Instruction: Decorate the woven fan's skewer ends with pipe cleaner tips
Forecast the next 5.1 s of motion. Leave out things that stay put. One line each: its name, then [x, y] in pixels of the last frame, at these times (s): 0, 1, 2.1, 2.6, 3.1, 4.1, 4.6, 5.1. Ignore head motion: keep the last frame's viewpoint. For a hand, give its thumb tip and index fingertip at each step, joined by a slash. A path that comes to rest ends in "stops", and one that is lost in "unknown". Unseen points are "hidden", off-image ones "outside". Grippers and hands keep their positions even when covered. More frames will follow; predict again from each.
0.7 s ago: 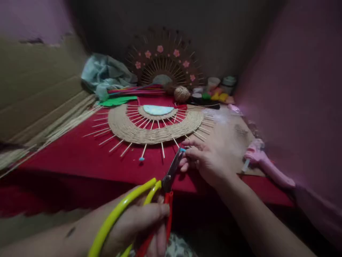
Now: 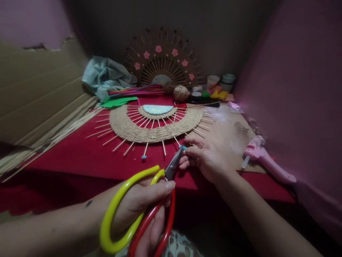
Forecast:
scissors with red and yellow handles: hidden [150, 182] [138, 189] [58, 148] [61, 140] stops
short blue pipe cleaner piece: [185, 148] [187, 149] hidden hidden hidden hidden [193, 149] [192, 151]
right hand: [184, 151]/[183, 140] [183, 153]/[185, 140] [192, 149]/[190, 140] [178, 149]/[181, 155] [178, 144]/[182, 147] [184, 141]/[182, 146] [186, 143]/[181, 142] [186, 143]/[180, 147]

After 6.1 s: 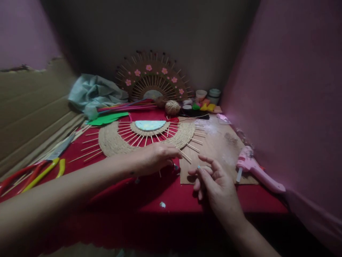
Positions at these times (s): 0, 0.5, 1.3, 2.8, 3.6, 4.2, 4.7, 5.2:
short blue pipe cleaner piece: [199, 168] [203, 167] [109, 175] [96, 181] [97, 175] [96, 177] [96, 179] [97, 175]
left hand: [175, 159]/[181, 162] [139, 134]/[144, 134] [96, 174]/[105, 168] [83, 183]/[93, 185] [96, 178]/[101, 179] [100, 173]/[99, 178] [98, 186]/[98, 196] [97, 184]/[98, 187]
right hand: [199, 165]/[198, 158] [200, 168]/[205, 162] [123, 173]/[121, 179] [109, 170]/[105, 175] [101, 169]/[103, 175] [100, 170]/[102, 177] [99, 170]/[103, 176] [103, 169]/[103, 175]

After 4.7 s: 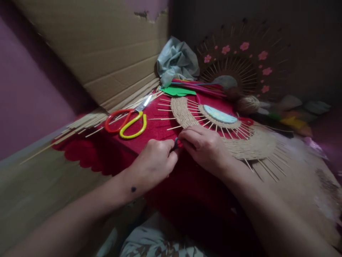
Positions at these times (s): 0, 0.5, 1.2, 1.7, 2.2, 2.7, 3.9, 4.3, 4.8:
short blue pipe cleaner piece: [176, 144] [177, 142] [179, 138] [178, 137] hidden hidden [178, 139] stops
left hand: [175, 151]/[173, 160] [176, 149]/[171, 151] [179, 138]/[175, 149] [180, 145]/[179, 157] [175, 146]/[169, 150] [177, 139]/[173, 143] [177, 137]/[180, 140] [172, 146]/[172, 132] [175, 142]/[176, 139]
right hand: [183, 138]/[180, 145] [185, 139]/[179, 144] [186, 137]/[181, 142] [186, 135]/[181, 141] [185, 137]/[178, 139] [186, 135]/[179, 137] [185, 137]/[180, 142] stops

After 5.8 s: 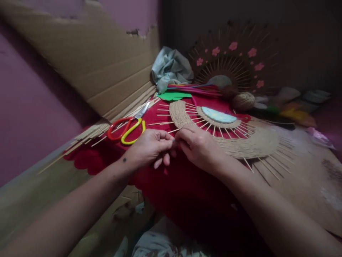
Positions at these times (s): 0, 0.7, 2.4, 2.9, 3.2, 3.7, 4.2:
long blue pipe cleaner: hidden hidden hidden hidden hidden [219, 77] [205, 77]
left hand: [179, 144]/[175, 148] [165, 129]/[163, 136] [195, 89]/[194, 90] [197, 84]/[196, 84] [201, 85]/[201, 86] [220, 78]/[215, 79] [199, 87]/[197, 85]
right hand: [180, 140]/[176, 143] [219, 112]/[215, 112] unknown

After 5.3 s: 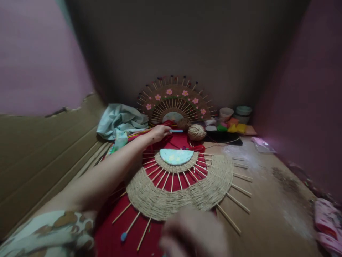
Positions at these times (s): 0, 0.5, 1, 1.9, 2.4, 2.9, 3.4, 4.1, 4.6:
long blue pipe cleaner: [172, 131] [170, 130] [189, 103] [146, 201] outside outside outside [198, 162] [205, 156]
left hand: [172, 133]/[173, 133] [169, 135]/[169, 132] [149, 128]/[149, 127] [163, 204]/[168, 183] [151, 242]/[156, 230] [151, 246]/[154, 228] [177, 227]/[178, 221] [241, 187]/[236, 193] [238, 187]/[239, 198]
right hand: [257, 205]/[246, 199] [166, 131]/[164, 132] [215, 97]/[210, 100] [197, 186]/[189, 180] [178, 230]/[172, 216] [177, 222]/[176, 217] [267, 165]/[263, 165] [253, 198]/[245, 198] [254, 206]/[251, 210]

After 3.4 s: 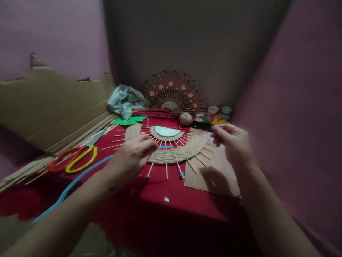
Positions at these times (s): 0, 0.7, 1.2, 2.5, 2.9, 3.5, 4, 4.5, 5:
long blue pipe cleaner: [99, 163] [178, 132] [185, 131] [182, 132] [182, 131] [183, 133] [185, 134] [198, 111] [213, 120]
left hand: [157, 148]/[158, 152] [202, 149]/[199, 154] [202, 152]/[201, 159] [202, 162]/[203, 164] [201, 161]/[203, 164] [203, 155]/[200, 157] [204, 155]/[203, 156] [202, 152]/[199, 155] [204, 161]/[203, 161]
right hand: [213, 127]/[213, 130] [210, 160]/[205, 159] [209, 165]/[207, 167] [204, 162]/[204, 169] [204, 162]/[206, 168] [205, 162]/[207, 165] [207, 162]/[207, 161] [205, 161]/[207, 160] [203, 161]/[204, 162]

